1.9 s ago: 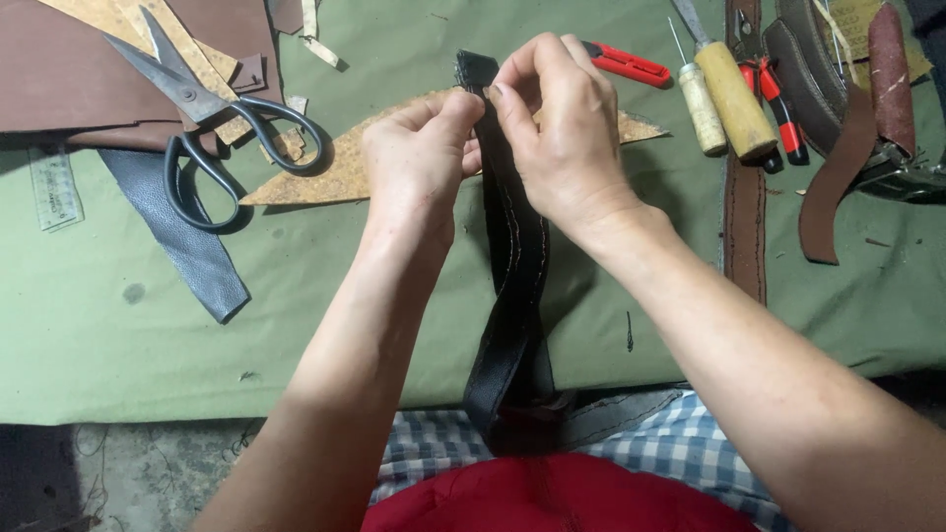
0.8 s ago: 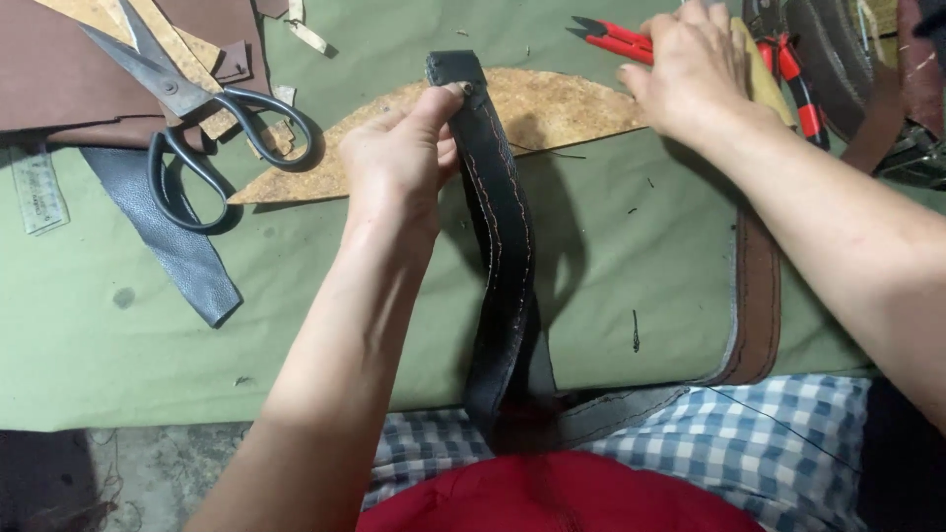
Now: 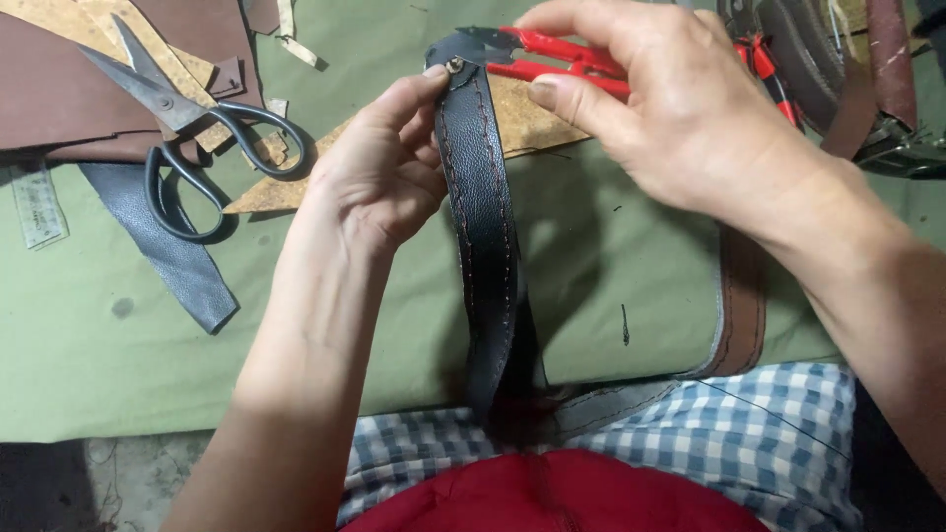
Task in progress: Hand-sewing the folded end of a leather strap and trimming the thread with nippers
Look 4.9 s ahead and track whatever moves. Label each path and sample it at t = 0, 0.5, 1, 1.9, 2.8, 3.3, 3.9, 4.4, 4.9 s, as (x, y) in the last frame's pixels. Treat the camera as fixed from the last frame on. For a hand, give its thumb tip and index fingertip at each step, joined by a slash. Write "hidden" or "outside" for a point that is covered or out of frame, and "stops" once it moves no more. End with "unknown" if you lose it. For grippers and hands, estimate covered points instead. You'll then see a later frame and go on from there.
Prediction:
black stitched leather strap: (488, 236) (486, 239) (488, 239) (492, 247) (498, 250) (497, 250) (503, 244) stops
red thread nippers: (550, 58) (542, 78) (538, 82) (539, 92) (538, 96) (537, 100) (563, 37) (519, 46) (520, 49)
left hand: (442, 78)/(439, 79) (438, 78)/(454, 79) (440, 83)/(451, 92) (452, 100)/(461, 104) (452, 107)/(457, 111) (458, 111)/(464, 111) (463, 100)/(464, 104) (467, 93)/(473, 101) (467, 96)/(470, 98)
right hand: (536, 82)/(521, 38) (529, 95)/(512, 55) (531, 94)/(511, 66) (533, 102)/(510, 84) (528, 111)/(509, 81) (530, 103)/(510, 87) (505, 54)/(523, 30) (491, 87)/(492, 67) (497, 79)/(501, 62)

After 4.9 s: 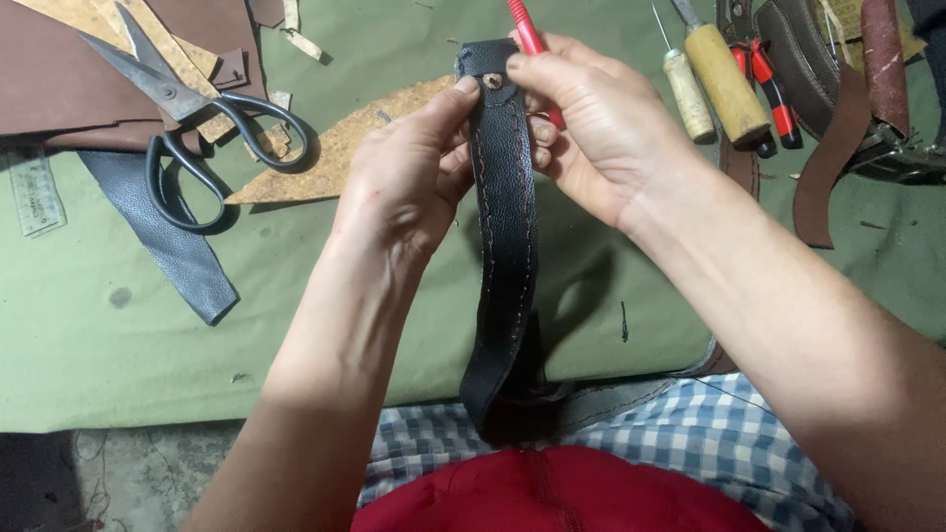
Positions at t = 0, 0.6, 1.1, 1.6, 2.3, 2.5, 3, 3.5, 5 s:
black stitched leather strap: (507, 236) (497, 236) (475, 240) (470, 240) (467, 244) (461, 243) (432, 225) (438, 221) (471, 194)
red thread nippers: (529, 38) (525, 36) (515, 32) (508, 35) (503, 39) (505, 33) (609, 80) (634, 83) hidden
left hand: (474, 87)/(476, 89) (468, 92)/(476, 93) (469, 85)/(491, 96) (459, 90)/(478, 104) (453, 97)/(480, 108) (449, 108)/(467, 116) (394, 79)/(417, 84) (410, 72)/(453, 68) (442, 13)/(484, 23)
right hand: (504, 70)/(508, 53) (510, 63)/(513, 63) (496, 73)/(494, 42) (487, 79)/(482, 44) (489, 86)/(482, 55) (495, 62)/(490, 53) (606, 100)/(605, 72) (454, 88)/(435, 84) (488, 8)/(501, 21)

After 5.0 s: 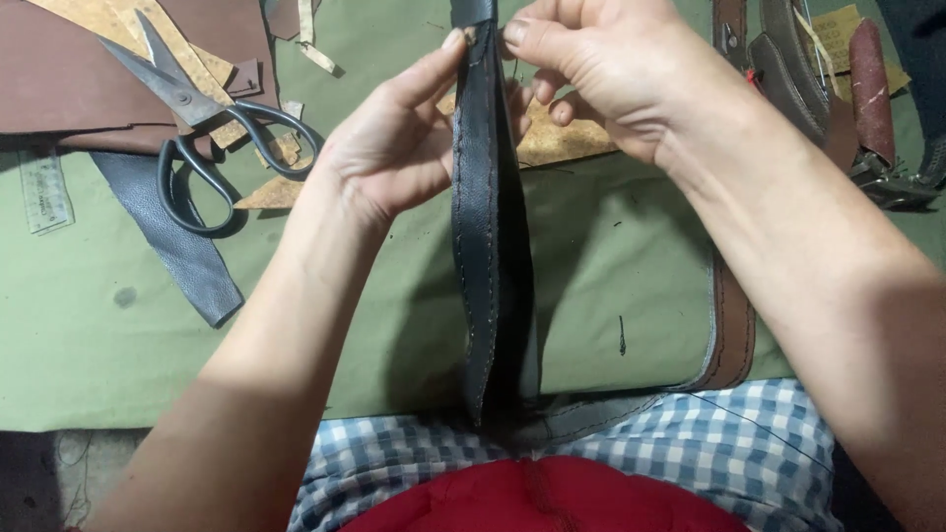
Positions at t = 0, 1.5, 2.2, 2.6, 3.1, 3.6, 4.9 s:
black stitched leather strap: (482, 207) (522, 219) (515, 228) (510, 226) (510, 223) (506, 221) (506, 242)
left hand: (463, 38)/(501, 47) (518, 199)/(524, 194) (463, 73)/(469, 92) (485, 65)/(476, 75) (491, 74)/(481, 82) (482, 74)/(479, 76) (461, 72)/(469, 81)
right hand: (504, 33)/(517, 46) (513, 67)/(506, 76) (508, 77)/(503, 89) (501, 76)/(478, 98) (498, 82)/(484, 91) (494, 77)/(480, 85) (492, 95)/(483, 104)

